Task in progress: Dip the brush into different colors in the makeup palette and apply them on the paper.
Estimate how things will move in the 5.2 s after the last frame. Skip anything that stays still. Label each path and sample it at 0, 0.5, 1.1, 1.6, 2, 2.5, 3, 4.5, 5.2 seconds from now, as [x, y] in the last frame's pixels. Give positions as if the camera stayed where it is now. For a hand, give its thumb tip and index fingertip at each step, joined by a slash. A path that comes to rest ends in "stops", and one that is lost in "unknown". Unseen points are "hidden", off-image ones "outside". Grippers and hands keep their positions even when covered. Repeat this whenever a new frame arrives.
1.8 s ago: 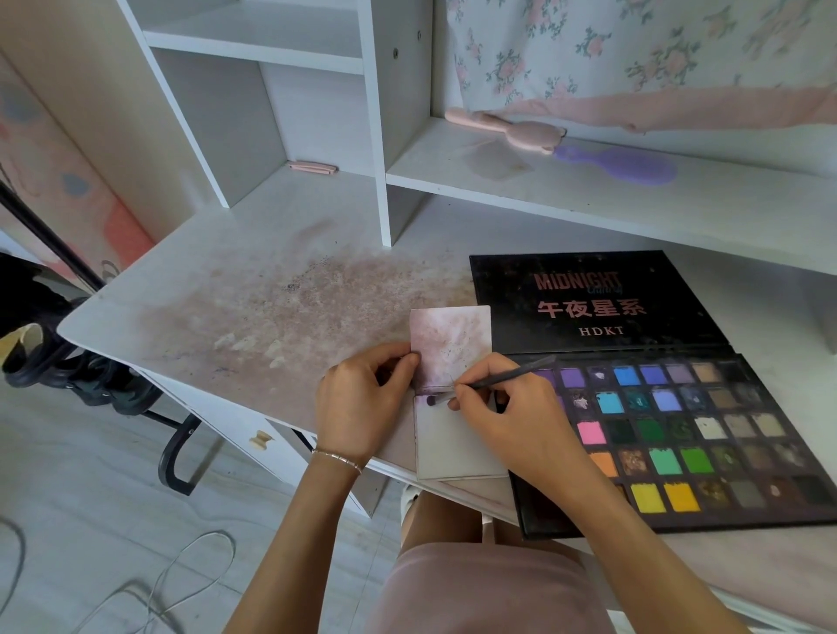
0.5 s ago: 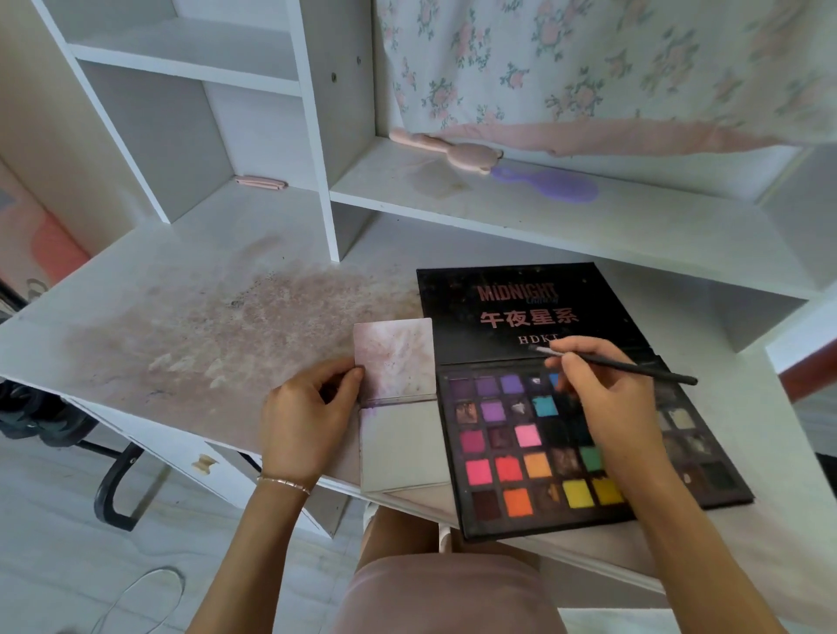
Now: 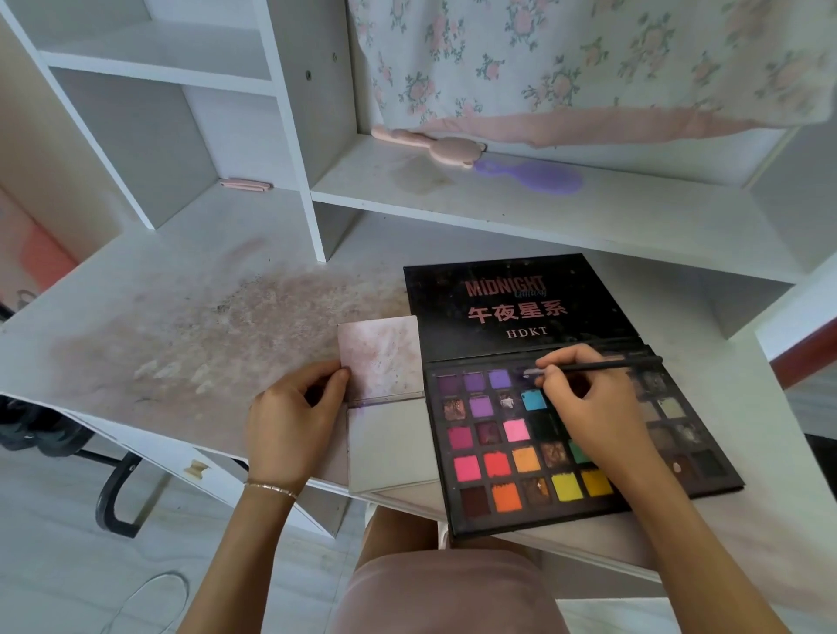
black makeup brush: [592, 366] [589, 354] [583, 344] [584, 347] [591, 349] [461, 375] [425, 383] stops
right hand: [538, 364]/[534, 365] [543, 357]/[534, 363] [538, 351]/[530, 358] [536, 355]/[530, 361] [541, 354]/[533, 356] [420, 386]/[416, 387] [389, 393]/[383, 398] stops

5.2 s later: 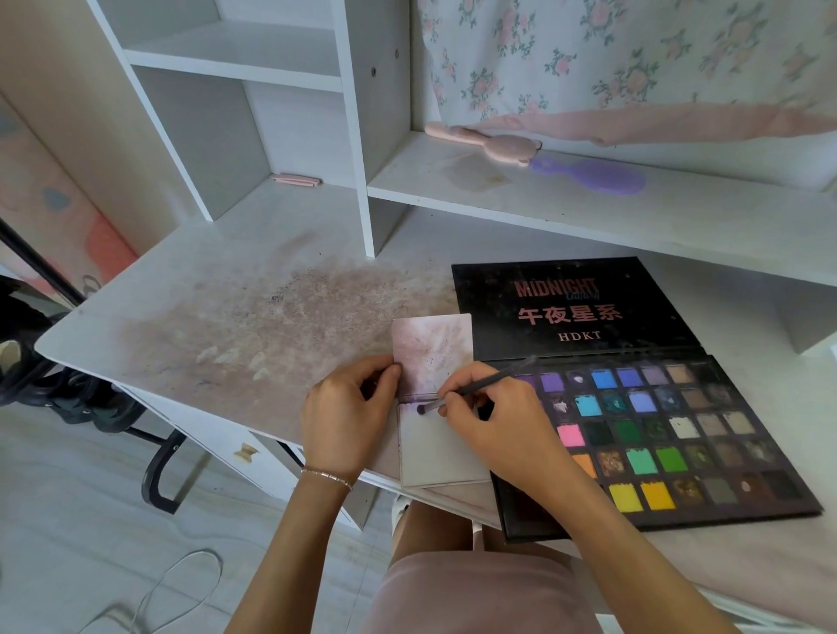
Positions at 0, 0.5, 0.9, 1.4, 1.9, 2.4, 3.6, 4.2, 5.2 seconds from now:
black makeup brush: [480, 383] [524, 361] [665, 363] [687, 355] [673, 357] [675, 357] [491, 380] stops
right hand: [444, 394]/[440, 398] [483, 363]/[467, 360] [611, 354]/[596, 344] [632, 357]/[630, 361] [622, 362]/[622, 371] [621, 364]/[624, 373] [453, 389]/[455, 393] stops

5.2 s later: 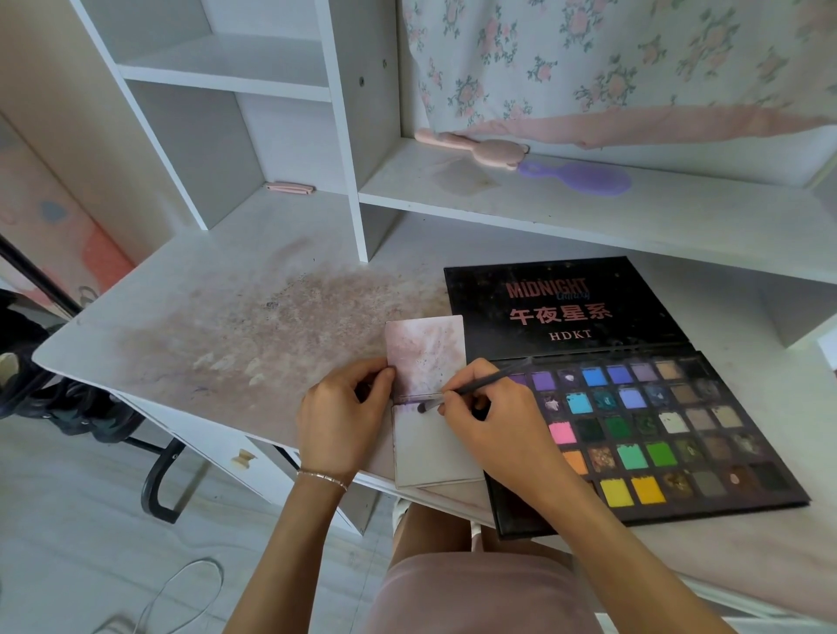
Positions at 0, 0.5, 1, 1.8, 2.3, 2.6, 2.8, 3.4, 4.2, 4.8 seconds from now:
black makeup brush: [477, 383] [477, 384] [490, 375] [699, 352] [697, 349] [692, 353] [689, 351] [690, 349] [495, 384] [490, 387]
right hand: [441, 393]/[443, 396] [442, 395]/[444, 398] [451, 379]/[451, 380] [639, 354]/[633, 354] [642, 356]/[639, 358] [641, 357]/[641, 364] [637, 357]/[638, 365] [626, 354]/[627, 354] [452, 387]/[454, 395] [448, 392]/[450, 398]

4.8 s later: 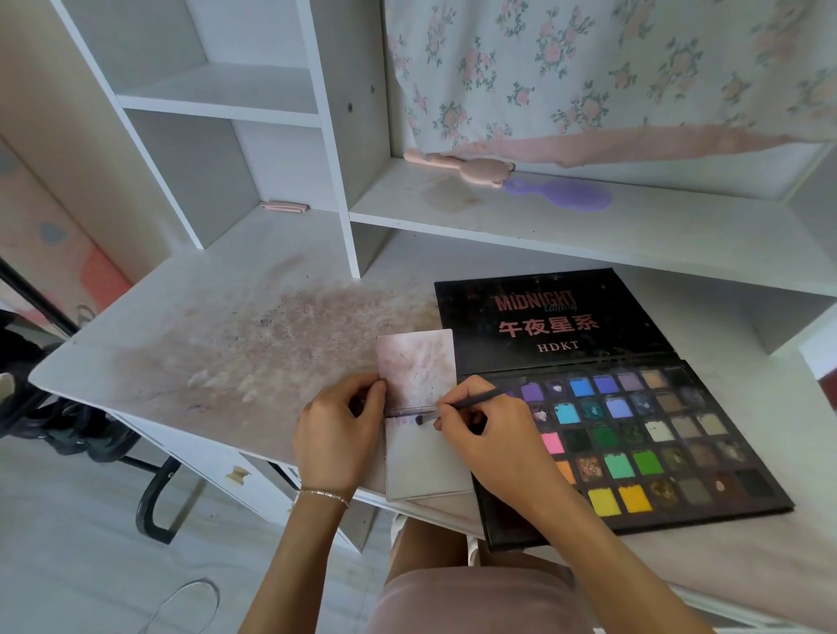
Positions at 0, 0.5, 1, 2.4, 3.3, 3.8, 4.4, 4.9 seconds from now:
black makeup brush: [477, 399] [476, 398] [475, 396] [565, 385] [699, 358] [698, 360] [663, 362] [491, 389]
right hand: [437, 405]/[438, 411] [437, 404]/[438, 411] [439, 403]/[439, 412] [519, 381]/[507, 378] [657, 361]/[646, 365] [654, 362]/[645, 365] [609, 365]/[607, 366] [453, 394]/[455, 402]

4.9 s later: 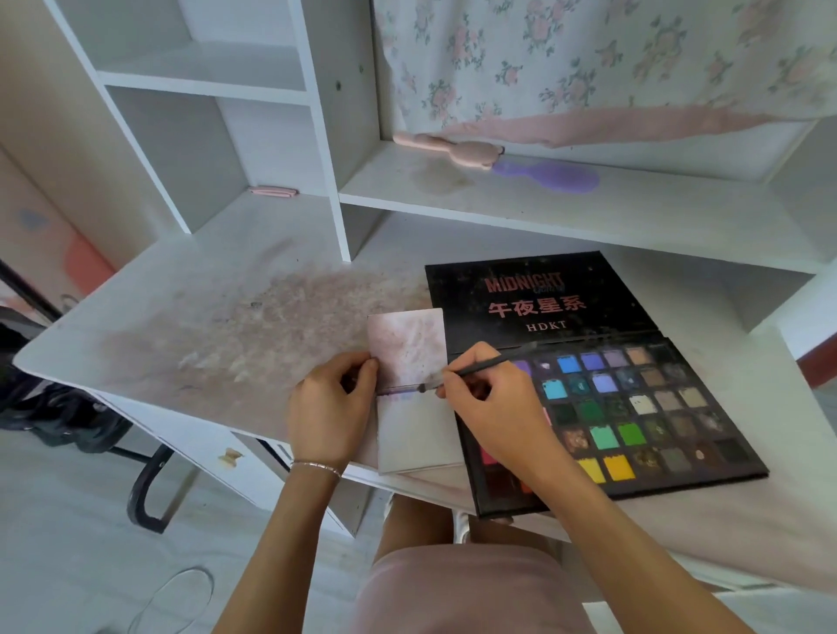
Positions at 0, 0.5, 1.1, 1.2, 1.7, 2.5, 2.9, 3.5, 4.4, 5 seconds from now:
black makeup brush: [480, 365] [473, 370] [470, 372] [470, 370] [470, 371] [469, 369] [501, 351] [633, 346] [702, 337] [701, 337]
right hand: [443, 371]/[444, 378] [437, 376]/[438, 381] [434, 381]/[435, 387] [434, 378]/[436, 383] [433, 378]/[437, 385] [433, 378]/[437, 383] [460, 358]/[458, 359] [580, 340]/[572, 342] [662, 337]/[651, 341] [663, 339]/[650, 345]

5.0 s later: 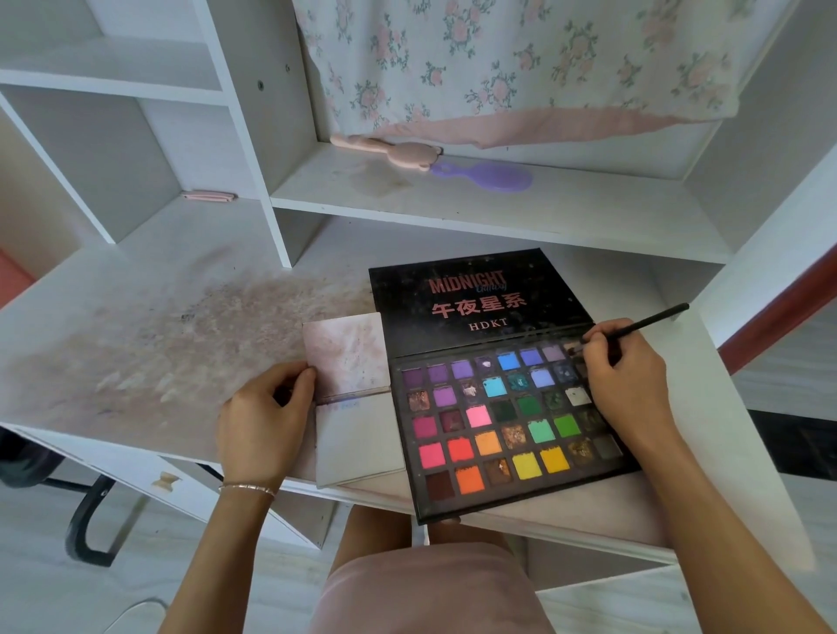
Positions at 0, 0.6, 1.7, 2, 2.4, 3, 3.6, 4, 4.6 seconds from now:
black makeup brush: [629, 328] [632, 329] [420, 372] [418, 373] [417, 374] [418, 373] [417, 372] [417, 375] [473, 351]
right hand: [595, 332]/[585, 338] [595, 332]/[587, 337] [384, 381]/[382, 387] [380, 382]/[380, 389] [380, 383]/[380, 388] [380, 383]/[380, 390] [381, 382]/[380, 388] [381, 383]/[380, 390] [433, 355]/[422, 356]

